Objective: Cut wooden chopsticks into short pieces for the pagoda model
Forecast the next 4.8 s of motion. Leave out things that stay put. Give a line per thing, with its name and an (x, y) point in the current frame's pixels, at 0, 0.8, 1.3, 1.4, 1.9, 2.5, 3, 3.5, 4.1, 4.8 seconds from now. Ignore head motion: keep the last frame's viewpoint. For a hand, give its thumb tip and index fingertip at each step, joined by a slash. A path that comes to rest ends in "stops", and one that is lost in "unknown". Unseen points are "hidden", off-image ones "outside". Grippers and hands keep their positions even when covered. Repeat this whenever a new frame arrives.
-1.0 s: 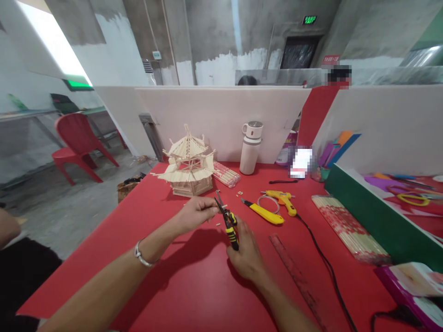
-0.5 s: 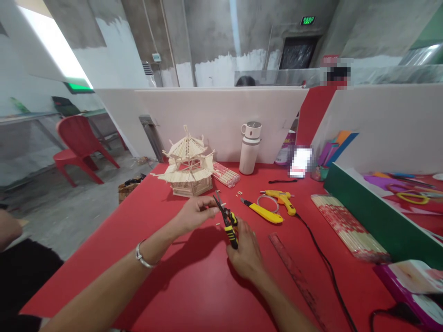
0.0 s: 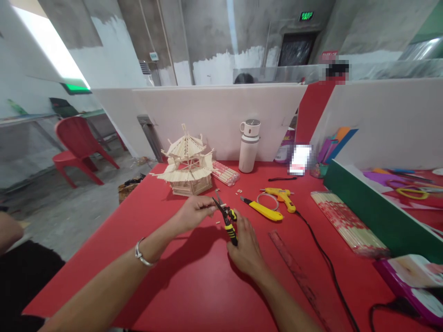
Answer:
left hand: (218, 209)/(211, 217) (223, 209)/(213, 216) (219, 211)/(213, 216) (219, 212)/(216, 216) (222, 212)/(217, 216) (221, 210)/(212, 219) (221, 210)/(215, 218) (220, 209)/(213, 216) (219, 205)/(219, 202) (214, 200)/(213, 199)
right hand: (234, 241)/(234, 211) (233, 241)/(232, 217) (233, 241)/(234, 210) (233, 241)/(234, 210) (235, 242)/(235, 208) (234, 243)/(233, 210) (232, 248)/(229, 215) (229, 248)/(226, 228) (233, 242)/(230, 221) (234, 242)/(232, 211)

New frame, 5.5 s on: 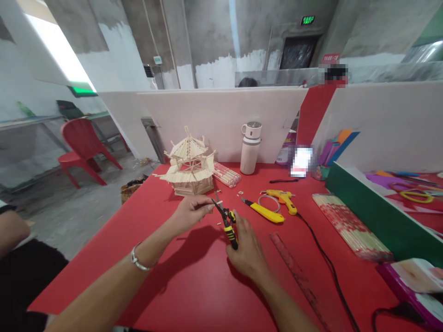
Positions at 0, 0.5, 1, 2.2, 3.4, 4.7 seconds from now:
yellow and black shears: (228, 227) (238, 220) (223, 221) stops
long wooden chopstick: (201, 209) (195, 214) (200, 237) stops
left hand: (215, 206)/(214, 211) (206, 208)/(207, 207) (211, 216)/(214, 218) (213, 217)/(214, 222) (212, 216)/(212, 219) (210, 216)/(210, 218)
right hand: (233, 242)/(235, 211) (243, 231)/(253, 215) (260, 208)/(258, 199) (276, 194)/(274, 192) (252, 191)/(254, 191) (249, 192)/(251, 192)

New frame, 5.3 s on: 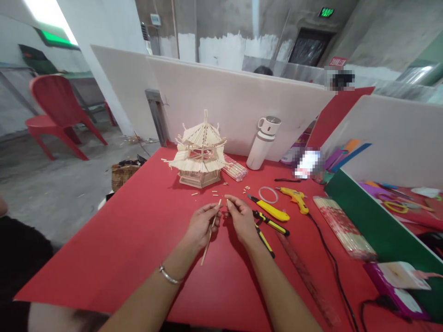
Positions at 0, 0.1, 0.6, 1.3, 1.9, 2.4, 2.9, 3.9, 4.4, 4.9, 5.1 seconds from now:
yellow and black shears: (259, 222) (259, 222) (259, 222) (259, 222) (259, 222) (259, 222) (259, 222) (259, 222) (259, 222) (259, 222) (248, 230)
long wooden chopstick: (210, 232) (211, 233) (211, 233) (213, 235) (213, 236) (215, 233) (216, 231) (217, 230) (213, 223) stops
short wooden chopstick piece: (227, 200) (226, 202) (225, 206) (227, 207) (229, 209) (231, 210) (230, 210) (229, 209) hidden hidden hidden
left hand: (222, 208)/(220, 207) (222, 208)/(220, 207) (226, 209)/(224, 210) (227, 214)/(226, 212) (230, 213)/(227, 215) (230, 214)/(228, 217) (231, 212)/(229, 217) (231, 212)/(228, 218) (226, 208)/(222, 212) (224, 208)/(220, 214) (225, 210)/(221, 215)
right hand: (227, 201)/(226, 198) (226, 203)/(225, 201) (225, 207)/(225, 205) (227, 207)/(225, 204) (229, 210)/(228, 208) (229, 211)/(228, 210) (230, 210)/(228, 208) (229, 210)/(227, 209) (225, 211)/(222, 211) (255, 231)/(266, 213) (257, 239)/(269, 220)

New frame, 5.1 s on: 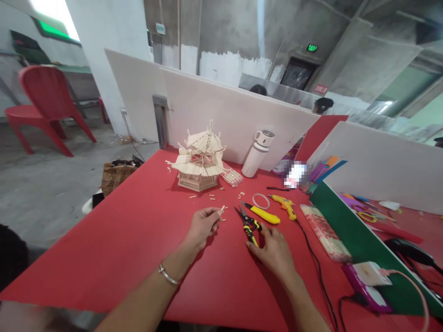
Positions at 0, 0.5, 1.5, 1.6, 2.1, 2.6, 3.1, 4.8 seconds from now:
yellow and black shears: (248, 226) (250, 239) (254, 245) (255, 247) (256, 247) (252, 245) (254, 246) hidden
long wooden chopstick: (213, 223) (214, 226) (214, 223) (214, 224) (214, 224) (215, 225) (218, 230) (213, 199)
left hand: (225, 211)/(220, 217) (228, 212)/(224, 219) (229, 218)/(226, 225) (230, 219)/(227, 226) (230, 222)/(228, 226) (232, 228)/(229, 232) (234, 233)/(231, 237) (228, 198)/(224, 192)
right hand: (251, 242)/(262, 225) (250, 251)/(248, 233) (248, 260)/(250, 230) (249, 263)/(250, 230) (248, 266)/(249, 232) (246, 271)/(244, 235) (249, 277)/(247, 238) unknown

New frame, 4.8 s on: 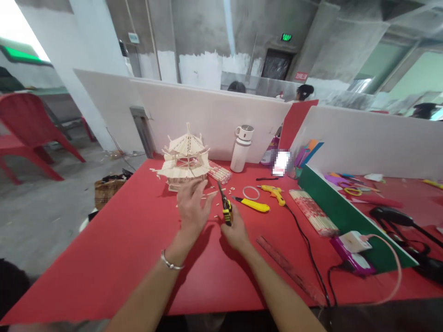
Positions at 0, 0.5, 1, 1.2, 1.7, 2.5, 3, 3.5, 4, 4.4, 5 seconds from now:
yellow and black shears: hidden (229, 198) (230, 199) (229, 197) (224, 198) stops
long wooden chopstick: (199, 199) (206, 179) (208, 177) (205, 180) (199, 184) (196, 188) (197, 188) (197, 188) (195, 185) (194, 190) (204, 183)
left hand: (212, 196)/(208, 190) (239, 222)/(222, 196) (236, 220)/(222, 195) (219, 193)/(222, 184) (219, 182)/(220, 188) (218, 185)/(214, 192) (218, 187)/(214, 193) (218, 187)/(215, 193) (234, 210)/(228, 196) (234, 210)/(229, 201) (220, 191)/(219, 188)

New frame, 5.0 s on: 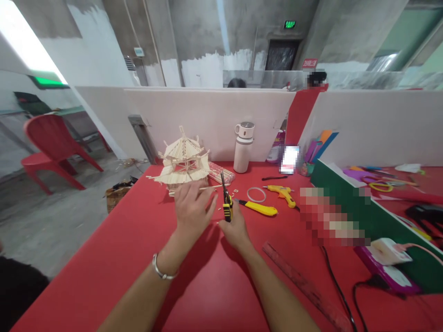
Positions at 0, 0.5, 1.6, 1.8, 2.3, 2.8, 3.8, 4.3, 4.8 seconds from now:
yellow and black shears: (221, 204) (221, 205) (219, 207) (221, 207) (225, 211) (235, 209) (238, 213) (236, 227) (232, 234)
long wooden chopstick: (198, 190) (191, 196) (192, 193) (193, 193) (197, 193) (210, 202) (206, 210) (203, 214) (200, 221)
left hand: (215, 197)/(214, 194) (212, 192)/(215, 195) (214, 196)/(205, 204) (214, 192)/(211, 200) (228, 225)/(228, 211) (235, 211)/(246, 218) (243, 213)/(247, 222) (220, 207)/(222, 211) (215, 215)/(220, 221)

